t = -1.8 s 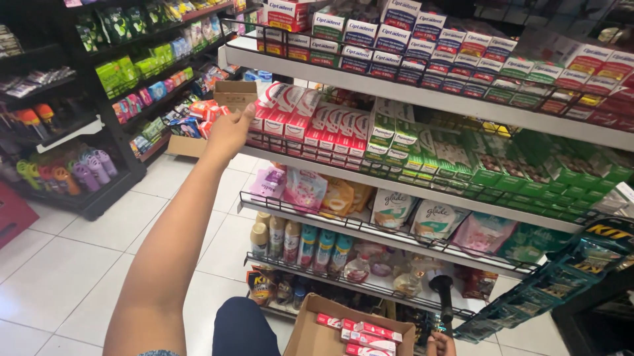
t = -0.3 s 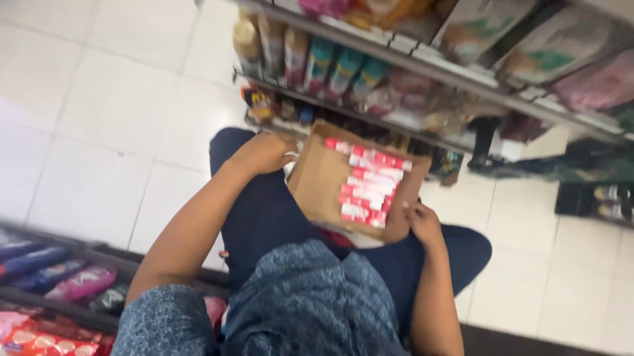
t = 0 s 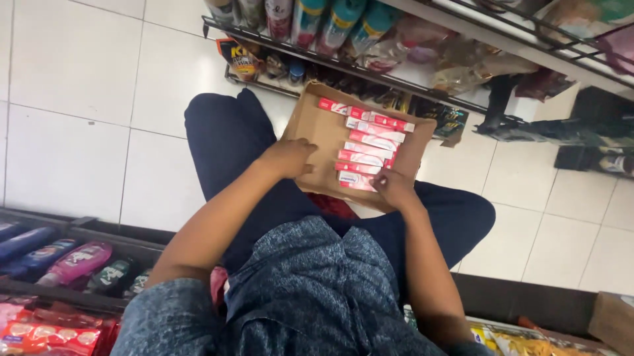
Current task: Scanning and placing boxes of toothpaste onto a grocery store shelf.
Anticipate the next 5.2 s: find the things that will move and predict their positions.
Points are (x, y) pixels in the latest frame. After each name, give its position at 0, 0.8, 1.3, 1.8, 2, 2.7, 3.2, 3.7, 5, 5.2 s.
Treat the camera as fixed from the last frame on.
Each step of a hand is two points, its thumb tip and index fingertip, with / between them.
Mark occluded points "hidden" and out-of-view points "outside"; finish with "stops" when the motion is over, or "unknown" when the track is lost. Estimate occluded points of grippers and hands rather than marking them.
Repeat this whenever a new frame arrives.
black handheld barcode scanner: (498, 99) (498, 99) (498, 99) (512, 86) (520, 96) (376, 149) (379, 149) (415, 138) (505, 87) (505, 87)
red and white toothpaste box: (358, 180) (358, 158) (339, 128) (343, 122) (344, 122) (341, 123) (342, 122) (337, 123) (345, 150) (345, 151)
left hand: (312, 169)/(315, 149) (332, 137)/(331, 124) (344, 129)/(345, 131) (344, 119)/(351, 117) (343, 121)/(349, 110) (346, 127)/(348, 111) (343, 126)/(346, 111) (338, 124)/(343, 111) (335, 147)/(352, 143) (338, 154)/(362, 139)
right hand: (371, 182)/(378, 180) (356, 160)/(362, 151) (429, 130)/(424, 126) (512, 100)/(502, 101) (502, 128)/(499, 121) (383, 183)/(385, 153) (384, 181)/(389, 154) (401, 171)/(413, 148) (371, 160)/(364, 163) (349, 166)/(344, 171)

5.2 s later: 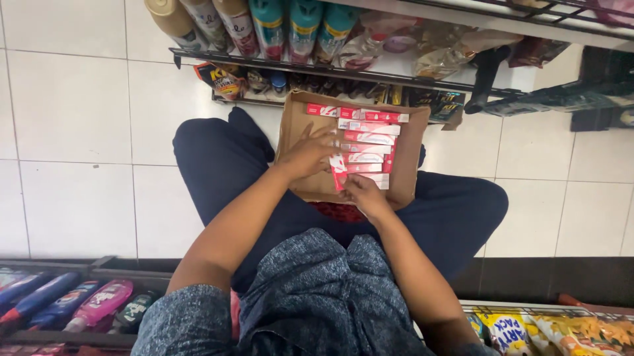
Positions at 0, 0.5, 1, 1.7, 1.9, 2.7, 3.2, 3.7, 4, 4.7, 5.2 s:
red and white toothpaste box: (337, 166) (339, 146) (299, 92) hidden hidden hidden hidden hidden hidden hidden hidden
red and white toothpaste box: (369, 138) (369, 138) (369, 138) (369, 138) (369, 138) (369, 138) (369, 138) (369, 138) (369, 138) (369, 138) (363, 152)
left hand: (329, 171)/(349, 153) (341, 191)/(325, 132) (328, 190)/(272, 71) unknown
right hand: (344, 180)/(341, 185) (344, 176)/(337, 169) (370, 159)/(360, 139) (385, 124)/(373, 111) (385, 121)/(374, 109) (383, 126)/(372, 115) (382, 143)/(369, 132) (361, 171)/(359, 172) (351, 187)/(352, 184) (376, 163)/(376, 154) (375, 169)/(377, 159)

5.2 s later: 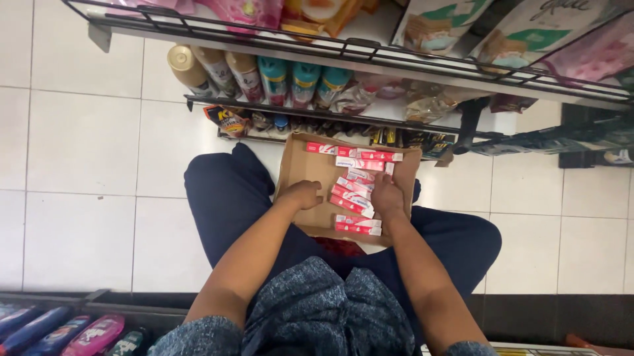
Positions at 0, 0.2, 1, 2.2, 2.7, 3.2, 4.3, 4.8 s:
black handheld barcode scanner: (469, 124) (469, 124) (469, 124) (358, 200) (358, 196) (356, 200) (373, 184) (397, 172)
red and white toothpaste box: (367, 178) (365, 179) (328, 172) (326, 156) (326, 155) (324, 157) (331, 167) (331, 167)
left hand: (321, 201)/(319, 188) (320, 200)/(317, 188) (333, 177)/(337, 169) (321, 150)/(328, 151) (324, 151)/(324, 154) (315, 144)/(323, 156) (323, 151)/(326, 164) (331, 162)/(327, 169)
right hand: (377, 190)/(379, 180) (374, 192)/(378, 179) (389, 180)/(381, 173) (363, 217)/(363, 198) (362, 213)/(363, 187) (360, 218)/(358, 200) (369, 200)/(374, 182) (384, 188)/(398, 173)

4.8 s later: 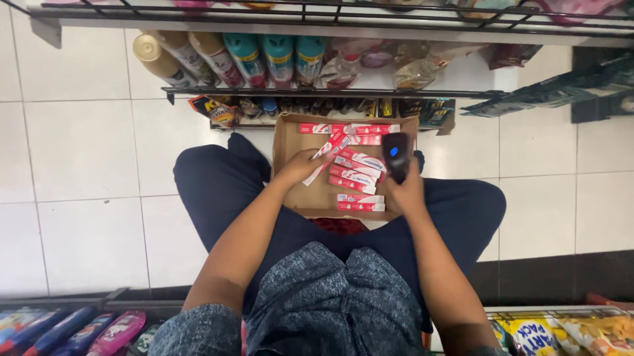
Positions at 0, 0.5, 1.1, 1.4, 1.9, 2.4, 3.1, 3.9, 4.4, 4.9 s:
black handheld barcode scanner: (396, 157) (476, 83) (461, 81) stops
red and white toothpaste box: (326, 158) (338, 156) (333, 180) (332, 186) (318, 154) (164, 49) hidden hidden hidden hidden
left hand: (331, 155)/(328, 162) (332, 176)/(329, 158) (320, 176)/(337, 168) (322, 185)/(341, 166) (332, 208)/(302, 143) (290, 186)/outside outside outside unknown
right hand: (387, 176)/(401, 159) (467, 97)/(475, 85) (382, 177)/(383, 176) (337, 200)/(333, 198) (327, 186)/(325, 166) (362, 160)/(352, 123) (369, 130)/(353, 114) (366, 135)/(351, 123) (367, 146)/(351, 134) (369, 153)/(351, 140)

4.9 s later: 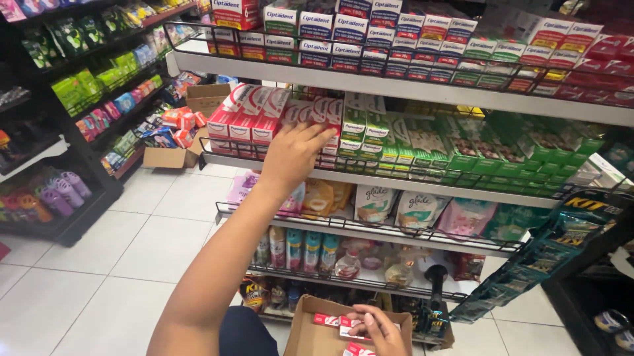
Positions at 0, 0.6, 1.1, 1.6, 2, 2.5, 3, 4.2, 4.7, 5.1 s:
black handheld barcode scanner: (437, 285) (437, 285) (437, 285) (437, 285) (437, 285) (437, 285) (437, 285) (427, 275) (378, 322) (355, 319)
red and white toothpaste box: outside outside outside outside outside outside outside (336, 352) (340, 340) (337, 340)
left hand: (312, 144)/(330, 128) (308, 145)/(328, 128) (346, 327)/(357, 321) outside outside outside outside/(324, 353) (332, 331)/(339, 331) (331, 333)/(330, 321) (326, 336)/(324, 319)
right hand: (368, 316)/(356, 309) (368, 318)/(357, 310) (354, 341)/(347, 341) outside outside outside outside (432, 290)/(433, 293) (380, 350)/(385, 343) (361, 355)/(365, 340)

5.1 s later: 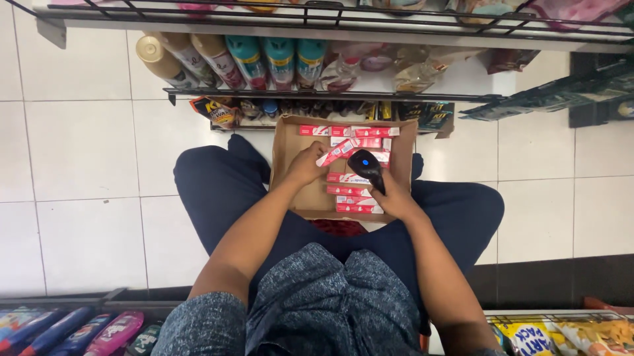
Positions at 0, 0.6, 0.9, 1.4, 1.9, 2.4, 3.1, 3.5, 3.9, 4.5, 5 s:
black handheld barcode scanner: (368, 169) (367, 170) (367, 168) (420, 146) (462, 86) (454, 82) stops
red and white toothpaste box: (337, 152) (334, 152) (336, 151) (337, 150) (337, 155) (345, 153) (339, 174) (343, 172) (333, 143) outside outside
left hand: (328, 168)/(323, 150) (327, 169)/(321, 150) (328, 166)/(322, 148) (329, 166)/(324, 149) (328, 168)/(327, 151) (339, 165)/(336, 153) (336, 160)/(343, 181) (328, 151)/(324, 155) (329, 169)/(335, 156) (194, 80)/outside unknown
right hand: (370, 190)/(374, 172) (368, 190)/(372, 166) (369, 186)/(371, 164) (407, 164)/(416, 159) (450, 108)/(466, 90) (439, 131)/(455, 122) (355, 171)/(362, 157) (355, 181)/(359, 187) (336, 178)/(337, 181) (352, 171)/(342, 160) (356, 147)/(347, 138)

